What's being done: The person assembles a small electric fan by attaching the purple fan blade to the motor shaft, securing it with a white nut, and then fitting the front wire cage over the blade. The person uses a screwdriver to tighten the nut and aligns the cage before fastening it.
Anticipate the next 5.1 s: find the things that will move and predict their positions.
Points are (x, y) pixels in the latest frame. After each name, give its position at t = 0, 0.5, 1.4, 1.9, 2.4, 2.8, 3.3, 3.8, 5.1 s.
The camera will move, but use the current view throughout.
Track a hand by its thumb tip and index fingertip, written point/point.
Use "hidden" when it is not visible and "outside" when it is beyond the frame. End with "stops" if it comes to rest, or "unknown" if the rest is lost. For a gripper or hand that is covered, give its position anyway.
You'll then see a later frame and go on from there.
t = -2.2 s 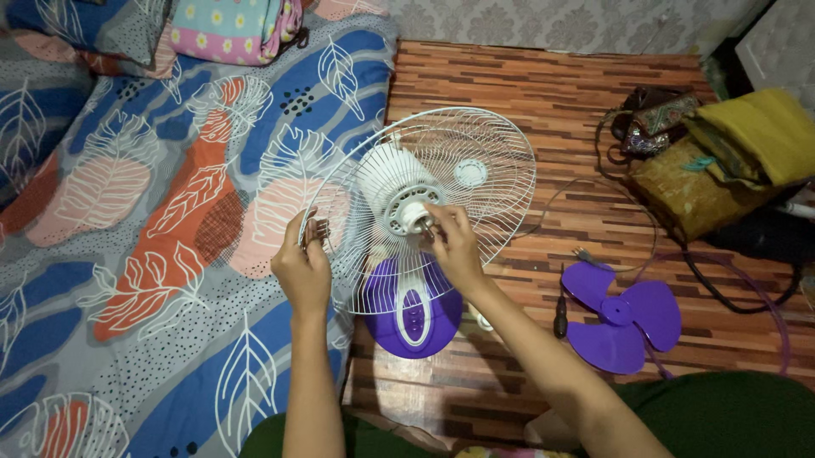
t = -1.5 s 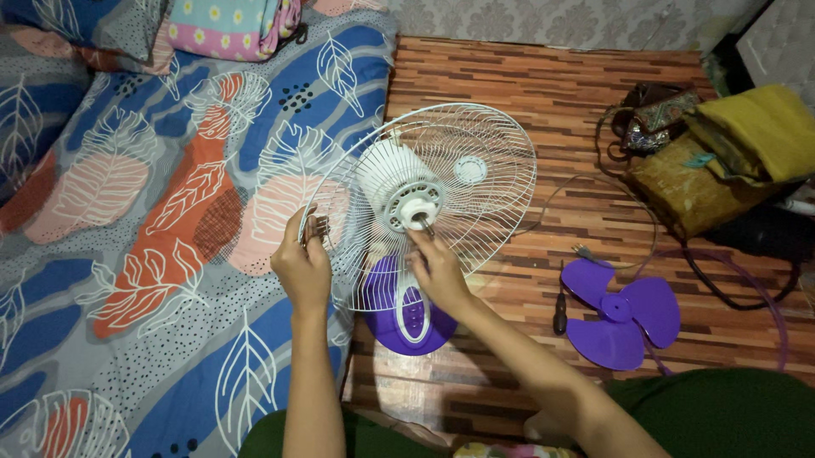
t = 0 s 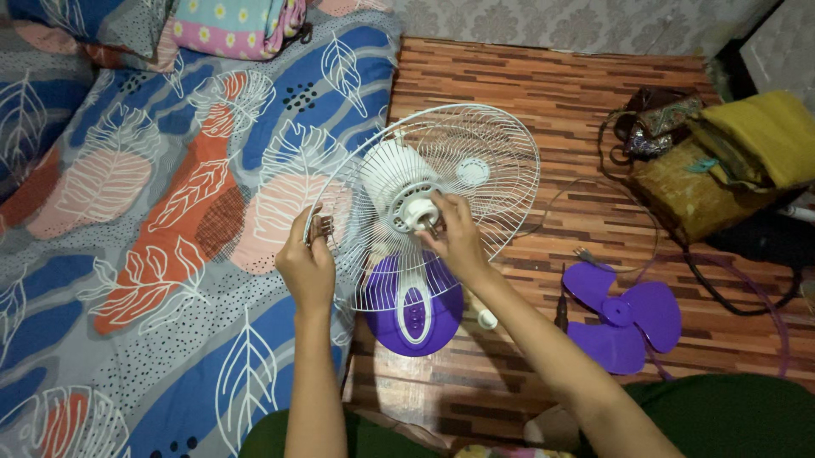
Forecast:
right hand: (418, 235)/(433, 196) (441, 236)/(435, 206) (442, 223)/(432, 203) (420, 239)/(419, 209) (411, 242)/(433, 200) (419, 246)/(405, 226) (417, 234)/(424, 207) (411, 247)/(410, 218) (413, 247)/(413, 216)

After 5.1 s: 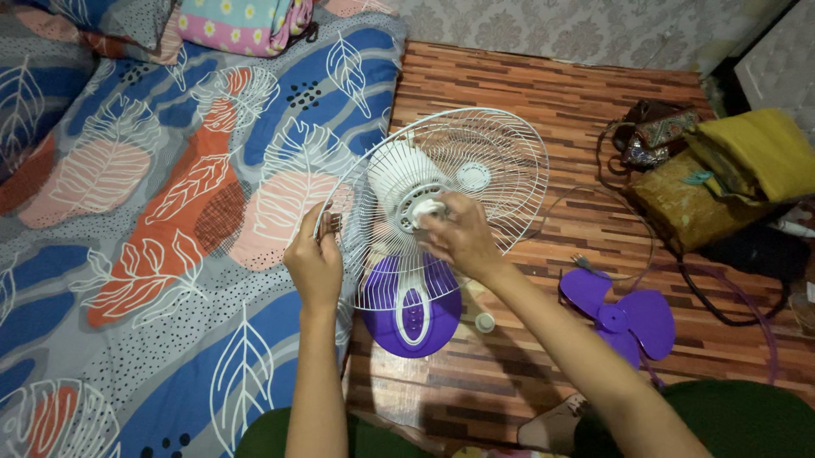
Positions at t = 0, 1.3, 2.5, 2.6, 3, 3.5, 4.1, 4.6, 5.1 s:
right hand: (419, 246)/(420, 215) (427, 248)/(415, 225) (447, 233)/(447, 215) (443, 229)/(440, 207) (434, 233)/(424, 207) (444, 236)/(442, 222) (438, 230)/(424, 200) (433, 230)/(440, 200) (428, 235)/(427, 199)

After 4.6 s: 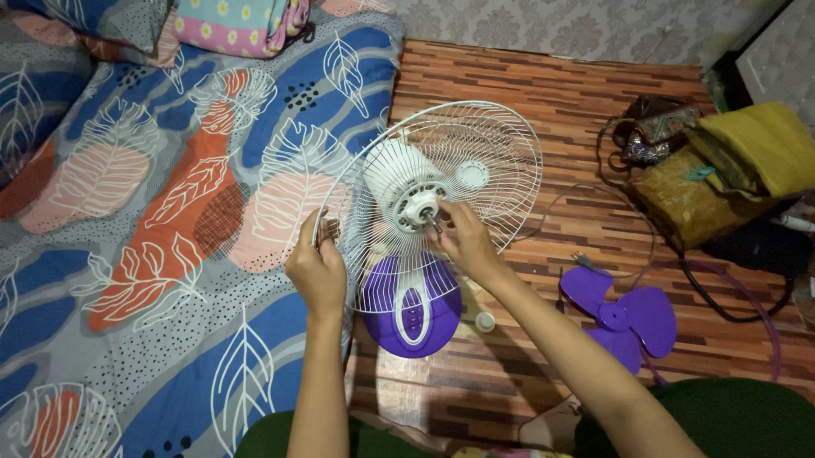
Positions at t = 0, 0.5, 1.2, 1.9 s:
right hand: (430, 231)/(436, 200) (425, 236)/(423, 200) (427, 232)/(423, 197) (424, 224)/(418, 187)

